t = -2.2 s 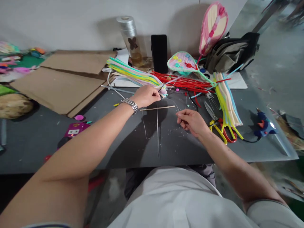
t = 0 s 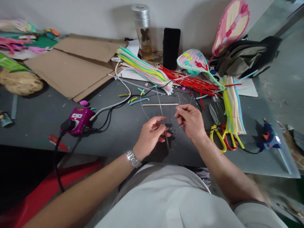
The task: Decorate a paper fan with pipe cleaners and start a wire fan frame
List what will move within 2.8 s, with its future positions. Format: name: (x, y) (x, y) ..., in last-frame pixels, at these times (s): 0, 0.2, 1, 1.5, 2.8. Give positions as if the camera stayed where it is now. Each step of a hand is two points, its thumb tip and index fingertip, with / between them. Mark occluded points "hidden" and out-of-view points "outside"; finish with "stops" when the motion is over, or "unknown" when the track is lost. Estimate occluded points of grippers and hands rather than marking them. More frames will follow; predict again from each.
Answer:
curved thin wire loop: (177, 96) (178, 96) (177, 94) (178, 91) (183, 90)
left hand: (169, 126)/(167, 120) (169, 128)/(168, 121) (166, 125)/(162, 126) (169, 128)/(164, 125) (168, 123)/(166, 126)

